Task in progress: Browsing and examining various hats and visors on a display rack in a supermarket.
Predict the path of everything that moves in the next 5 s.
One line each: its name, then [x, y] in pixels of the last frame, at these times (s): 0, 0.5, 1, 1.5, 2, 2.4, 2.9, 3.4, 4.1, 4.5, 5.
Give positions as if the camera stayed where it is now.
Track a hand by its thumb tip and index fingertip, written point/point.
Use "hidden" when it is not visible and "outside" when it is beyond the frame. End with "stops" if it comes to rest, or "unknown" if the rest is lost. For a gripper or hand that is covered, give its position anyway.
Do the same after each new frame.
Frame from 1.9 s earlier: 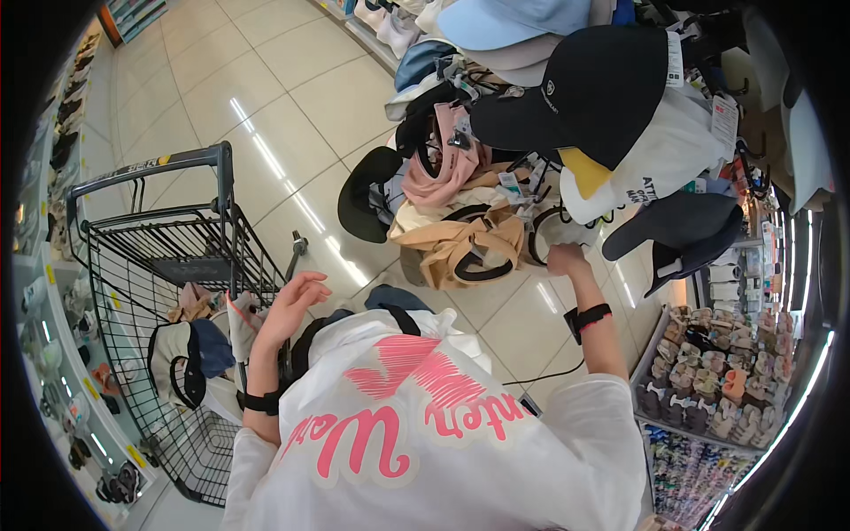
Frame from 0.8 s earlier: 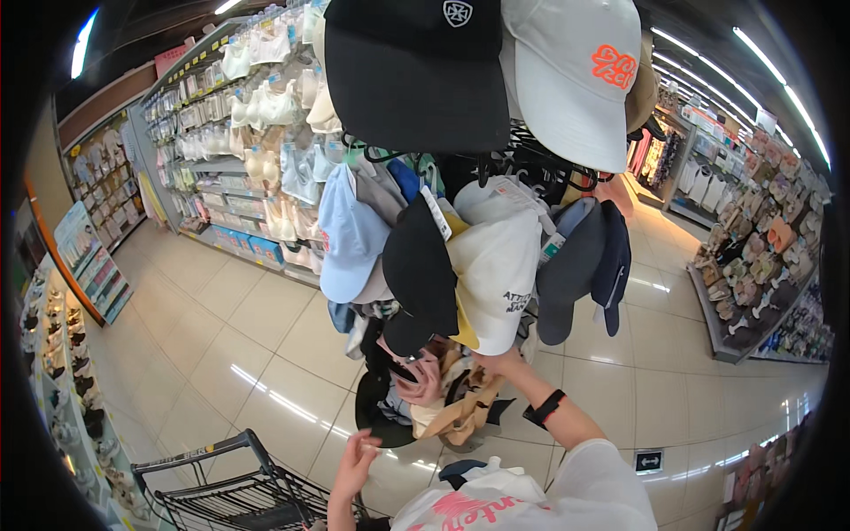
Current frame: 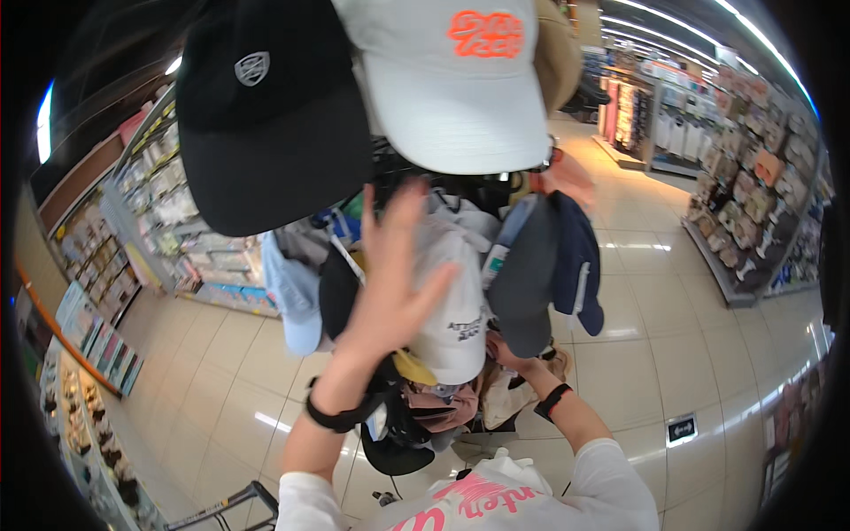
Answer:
navy denim baseball cap: outside outside outside outside outside outside outside outside outside outside [344, 506]
tan sun visor with bow: [511, 393] [501, 406] hidden hidden hidden hidden [539, 369] stops
rotating black wire hat rack: [432, 192] [450, 192] [426, 172] [386, 217] stops
left hand: [441, 260]/[402, 183] [556, 237]/[552, 214] [567, 224]/[561, 202] [442, 438]/[445, 428] outside outside outside outside outside outside outside
right hand: [491, 340]/[484, 334] [493, 334]/[493, 326] [499, 343]/[500, 335] [518, 329]/[519, 321] [530, 318]/[531, 310] [516, 318]/[517, 309] [538, 323]/[539, 321] [547, 408]/[544, 409] outside [321, 522]/[327, 520] [357, 493]/[368, 492]

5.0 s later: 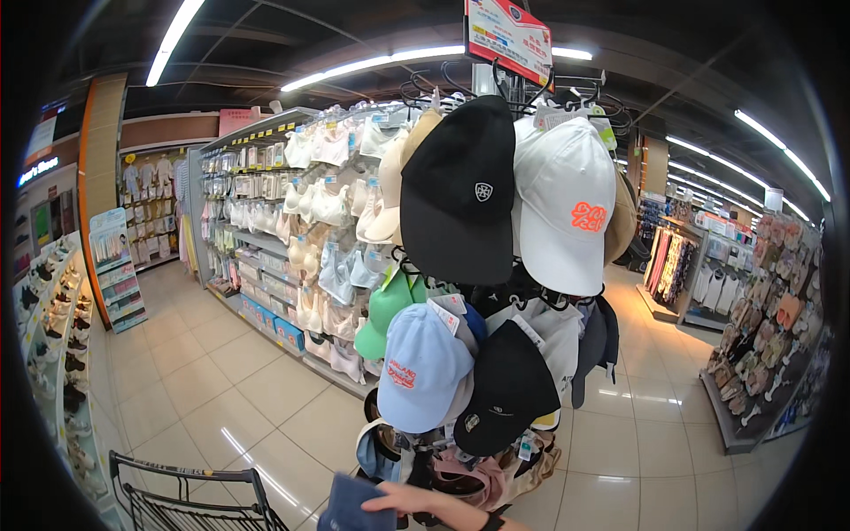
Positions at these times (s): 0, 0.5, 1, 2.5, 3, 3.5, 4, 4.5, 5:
navy denim baseball cap: [356, 507] [390, 409] [395, 437] [371, 447] [422, 476] [408, 462] [434, 451] [418, 473] [430, 453]
left hand: outside [320, 473]/[326, 482] [331, 478]/[329, 461] [325, 427]/[344, 399] [384, 484]/[397, 460] [383, 453]/[394, 432] [369, 446]/[393, 443] [385, 475]/[402, 468] [391, 483]/[387, 461]
right hand: [365, 504]/[370, 510] [445, 458]/[432, 442] [444, 507]/[428, 477] [464, 490]/[448, 482] [465, 494]/[448, 482] [491, 499]/[468, 483] [507, 492]/[484, 477] [483, 490]/[465, 478] [475, 489]/[472, 469]

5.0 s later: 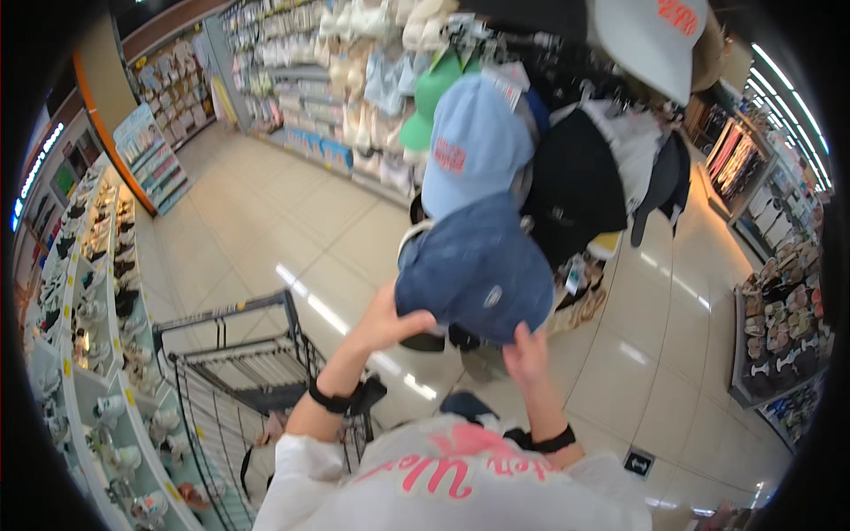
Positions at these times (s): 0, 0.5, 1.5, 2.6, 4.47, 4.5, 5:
navy denim baseball cap: [474, 272] [478, 347] [547, 230] [509, 282] [418, 254] [423, 251] [475, 215]
left hand: [426, 305]/[425, 278] [455, 345]/[463, 332] [433, 197]/[443, 167] [370, 18]/[384, 4] [443, 150]/[450, 108] [443, 170]/[450, 132] [463, 143]/[457, 81]
right hand: [515, 326]/[516, 301] [510, 334]/[520, 288] [574, 157]/[559, 144] [459, 85]/[429, 124] [506, 51]/[498, 73] [513, 49]/[504, 71] [539, 55]/[542, 77]

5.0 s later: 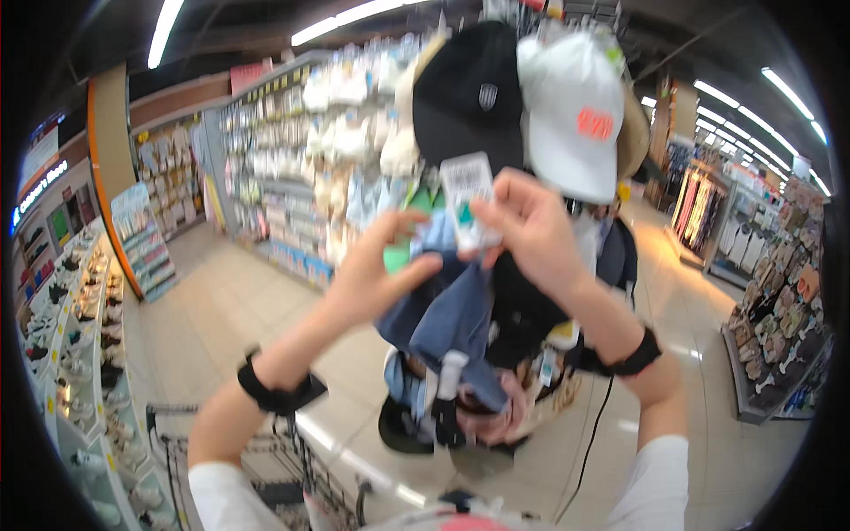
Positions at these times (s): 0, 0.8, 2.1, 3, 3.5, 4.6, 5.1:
navy denim baseball cap: [441, 319] [452, 296] [460, 195] [476, 103] [466, 98] [482, 107] [482, 107]
rotating black wire hat rack: [511, 226] [511, 226] [511, 226] [511, 226] [511, 226] [511, 226] [456, 187]
left hand: [430, 267]/[424, 221] [472, 155]/[487, 181] [471, 88]/[477, 81] [442, 120]/[451, 121] [425, 140]/[436, 133] [347, 430]/[351, 416] [334, 522]/[317, 515]
right hand: [474, 202]/[479, 215] [472, 132]/[480, 117] [506, 47]/[506, 51] [488, 11]/[489, 14] [514, 44]/[531, 49] [471, 371]/[464, 361] [487, 205]/[487, 195]

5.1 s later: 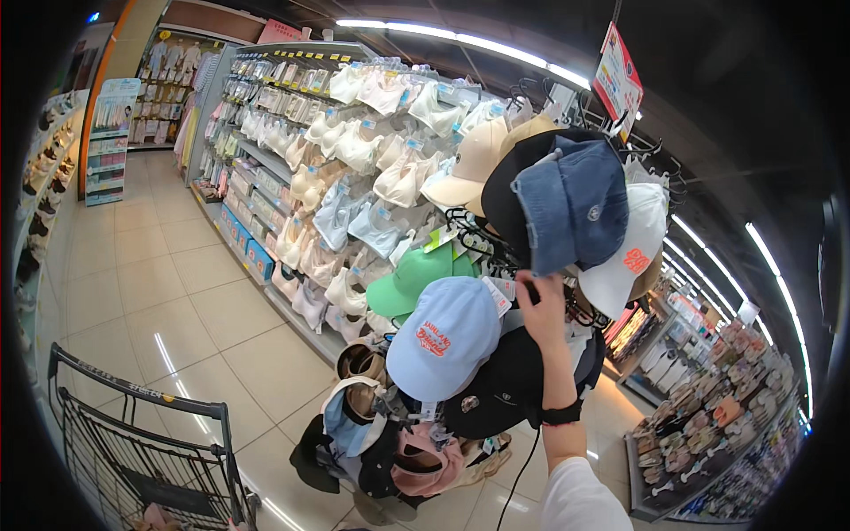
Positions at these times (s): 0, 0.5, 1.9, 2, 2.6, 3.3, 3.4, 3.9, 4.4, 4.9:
navy denim baseball cap: [575, 206] [575, 206] [661, 274] [662, 276] [652, 260] [659, 266] [662, 265] [679, 283] [684, 268] [670, 279]
rotating black wire hat rack: [525, 265] [536, 278] [554, 296] [556, 296] [570, 301] stops
left hand: outside outside [333, 489]/[319, 471] [332, 492]/[318, 474] [367, 502]/[362, 484] [411, 520]/[403, 507] [407, 522]/[401, 510] [380, 510]/[375, 499] [389, 500]/[388, 490] [405, 505]/[400, 494]
right hand: [523, 286]/[527, 277] [560, 310]/[560, 312] [673, 211]/[669, 198] [673, 214]/[670, 200] [622, 312]/[625, 299] [623, 309]/[646, 292] [628, 306]/[651, 288] [699, 296]/[699, 290] [713, 277]/[711, 271] [677, 297]/[682, 285]

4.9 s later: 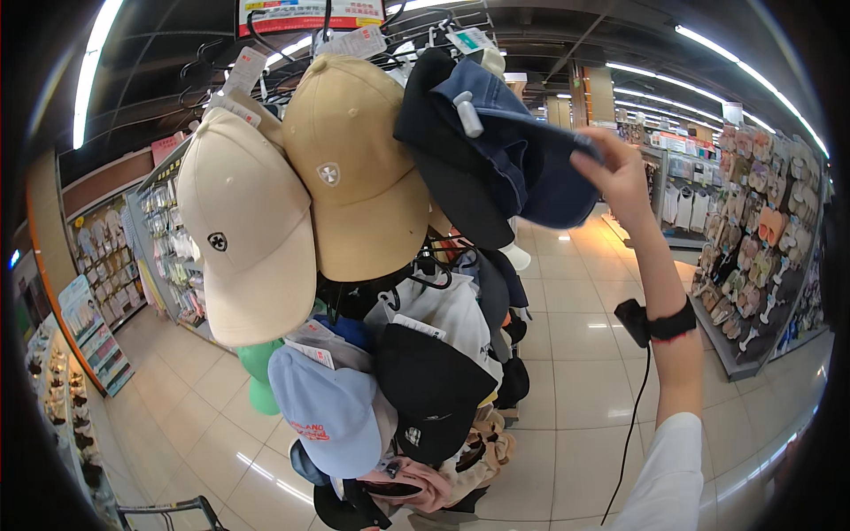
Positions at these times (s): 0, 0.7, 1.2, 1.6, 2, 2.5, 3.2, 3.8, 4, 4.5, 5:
khaki baseball cap with shield logo: [356, 166] [356, 166] [357, 152] [426, 102] [352, 168] [357, 148] [344, 155] stops
cream baseball cap with black shield logo: [248, 228] [248, 228] [248, 228] [248, 228] [248, 228] [248, 228] [248, 228] [249, 222] [265, 218] [389, 141] [249, 224]
rotating black wire hat rack: [361, 295] [361, 295] [361, 295] [361, 295] [361, 295] [361, 295] [361, 295] [291, 306] [288, 310] [250, 320] [250, 320]
left hand: outside/[376, 529] outside outside outside/[363, 528] outside/[366, 525] outside/[355, 528] [336, 528]/[337, 521] outside outside outside outside
right hand: [573, 160]/[570, 135] [402, 257]/[345, 238] [428, 238]/[377, 214] [537, 172]/[523, 137] [449, 224]/[406, 204] [382, 249]/[357, 230] [275, 334]/[211, 295] [278, 310]/[244, 289] [299, 305]/[268, 287] [422, 253]/[427, 223] [296, 322]/[264, 299]

